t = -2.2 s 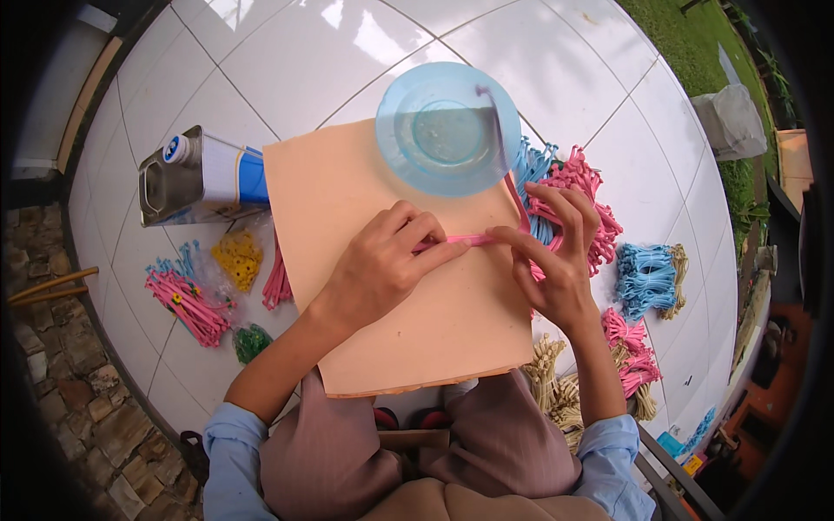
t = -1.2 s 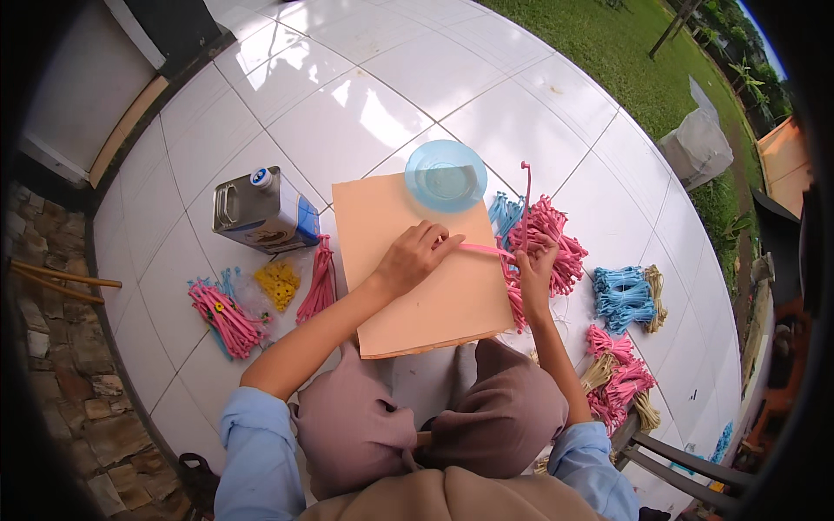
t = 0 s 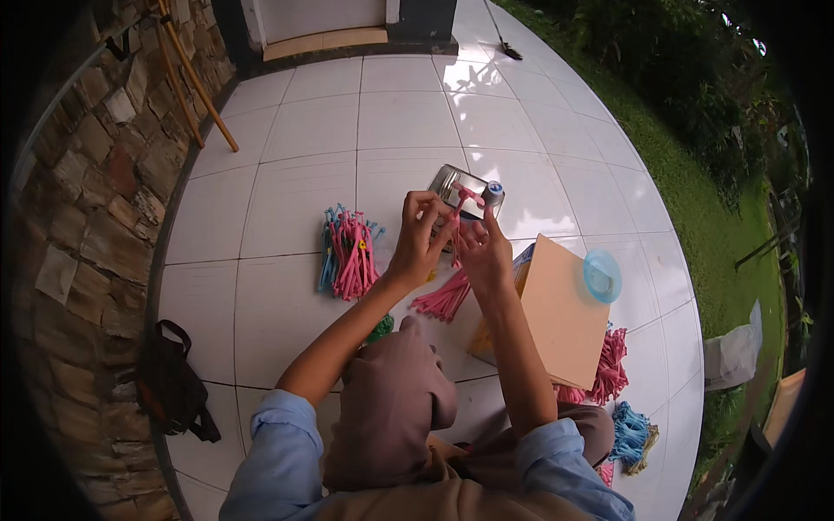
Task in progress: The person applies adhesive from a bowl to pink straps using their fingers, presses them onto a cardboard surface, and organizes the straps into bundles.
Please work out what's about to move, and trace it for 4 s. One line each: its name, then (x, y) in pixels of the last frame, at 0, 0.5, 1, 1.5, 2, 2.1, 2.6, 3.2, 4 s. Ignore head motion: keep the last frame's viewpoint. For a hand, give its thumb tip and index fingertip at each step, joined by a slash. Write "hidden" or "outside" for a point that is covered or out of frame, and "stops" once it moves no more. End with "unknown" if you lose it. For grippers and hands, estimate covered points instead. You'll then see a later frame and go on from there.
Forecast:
pink strap: (460, 208) (453, 280) (456, 270) hidden hidden hidden hidden hidden hidden
blue and white metal glue can: (467, 195) (467, 195) (467, 195) (463, 214) (498, 187) (530, 203) (586, 301) stops
small blue and white can cap: (495, 189) (495, 189) (495, 189) (495, 189) (554, 163) (601, 162) (648, 272) stops
left hand: (461, 227)/(456, 215) (456, 275)/(449, 266) (444, 251)/(442, 242) (456, 198)/(441, 195) (485, 147)/(467, 145) (516, 140)/(493, 138) (587, 249)/(565, 241) (587, 253)/(560, 249) (585, 253)/(559, 248)
right hand: (489, 214)/(482, 219) (456, 302)/(466, 299) (461, 273)/(488, 261) (472, 234)/(493, 184) (510, 214)/(592, 162) (548, 225)/(650, 170) (598, 322)/(684, 276) (597, 382)/(609, 368) (623, 263)/(645, 246)

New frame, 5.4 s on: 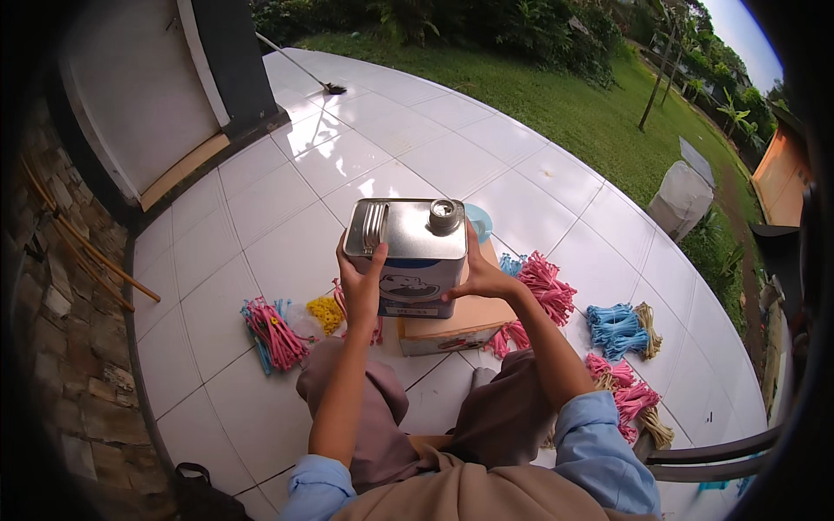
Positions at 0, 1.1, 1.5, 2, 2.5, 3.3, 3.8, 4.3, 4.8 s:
blue and white metal glue can: (409, 257) (413, 185) (402, 196) (403, 192) (417, 180) (397, 191) (387, 198) (368, 187) (376, 187)
left hand: (383, 245)/(354, 230) (342, 217)/(374, 203) (331, 205)/(350, 201) (342, 178)/(339, 174) (371, 148)/(342, 137) (347, 160)/(333, 156) (315, 201)/(330, 200) (315, 229)/(335, 211) (327, 226)/(352, 213)
right hand: (442, 300)/(466, 211) (442, 182)/(495, 172) (441, 206)/(496, 204) (429, 221)/(480, 218) (426, 226)/(476, 217) (415, 243)/(452, 231) (427, 229)/(455, 199) (388, 191)/(458, 159) (379, 198)/(462, 143)

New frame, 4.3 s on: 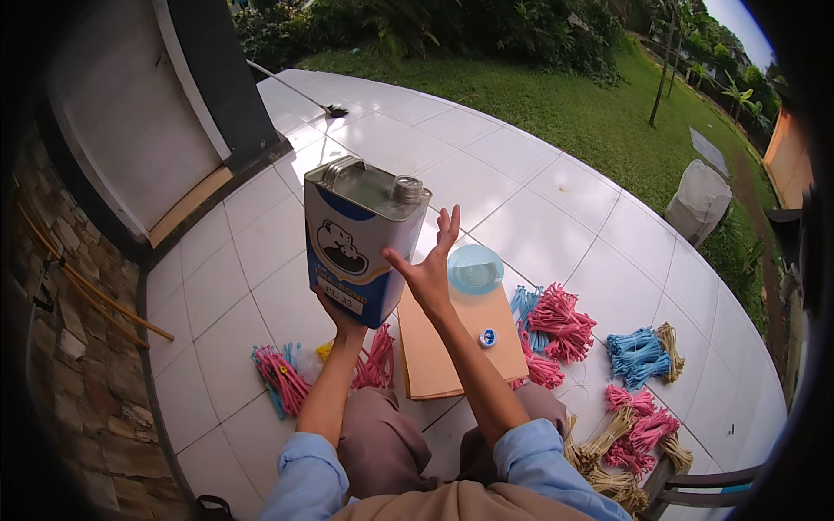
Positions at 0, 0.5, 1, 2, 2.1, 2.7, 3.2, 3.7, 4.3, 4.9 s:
blue and white metal glue can: (362, 241) (369, 245) (410, 292) (416, 300) (416, 299) (413, 299) (415, 300) (415, 300) (413, 300) (409, 297)
left hand: (313, 285)/(333, 262) (324, 283)/(350, 263) (354, 267)/(353, 255) (379, 285)/(363, 268) (379, 285)/(363, 268) (382, 286)/(364, 267) (384, 288)/(365, 268) (383, 288)/(365, 268) (376, 289)/(360, 270) (360, 295)/(350, 271)
right hand: (380, 253)/(458, 206) (367, 269)/(458, 197) (415, 313)/(484, 238) (454, 305)/(476, 267) (456, 301)/(476, 269) (465, 287)/(470, 264) (472, 283)/(471, 264) (472, 282)/(470, 271) (502, 252)/(492, 243) (480, 298)/(475, 285)

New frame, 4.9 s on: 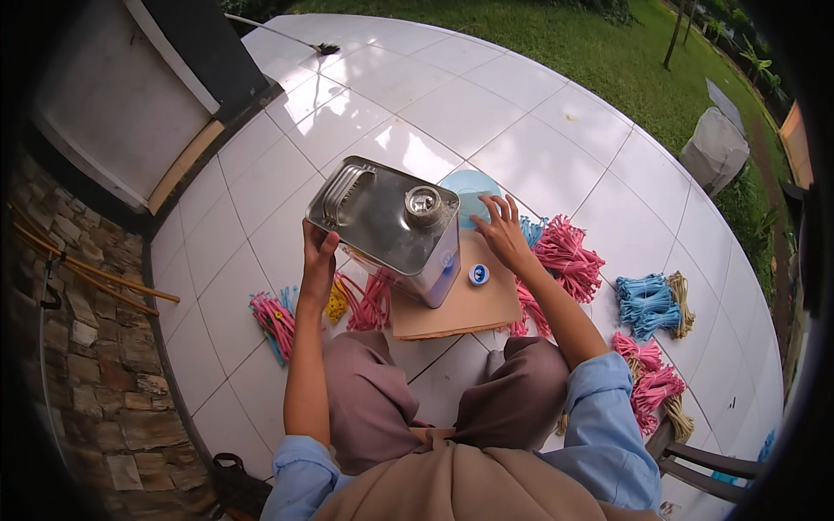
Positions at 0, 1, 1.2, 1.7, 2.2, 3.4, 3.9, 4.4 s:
blue and white metal glue can: (391, 231) (391, 233) (398, 233) (393, 238) (388, 243) (303, 214) (320, 222) (324, 222)
small blue and white can cap: (478, 274) (478, 276) (497, 238) (414, 203) (430, 195) (306, 186) (322, 195) (325, 194)
left hand: (335, 231)/(327, 206) (341, 228)/(332, 208) (350, 222)/(338, 204) (360, 223)/(347, 203) (373, 219)/(342, 181) (298, 209)/(289, 209) (316, 221)/(307, 220) (331, 239)/(299, 226)
right hand: (479, 231)/(473, 216) (479, 282)/(481, 255) (493, 249)/(510, 217) (443, 209)/(443, 157) (447, 223)/(476, 136) (333, 229)/(337, 159) (351, 237)/(351, 173) (354, 237)/(373, 194)

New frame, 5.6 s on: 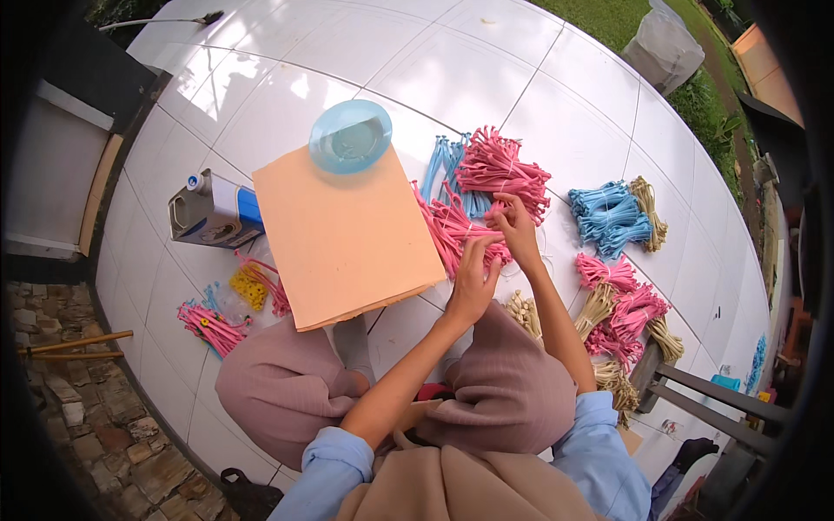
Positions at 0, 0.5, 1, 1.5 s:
small bundle of pink straps: (446, 234) (429, 228) (456, 205) (455, 208)
left hand: (492, 258)/(490, 234) (451, 258)/(419, 244) (470, 240)/(450, 214) (493, 244)/(470, 211)
right hand: (492, 214)/(491, 196) (452, 253)/(462, 218) (476, 233)/(495, 204) (509, 214)/(532, 192)

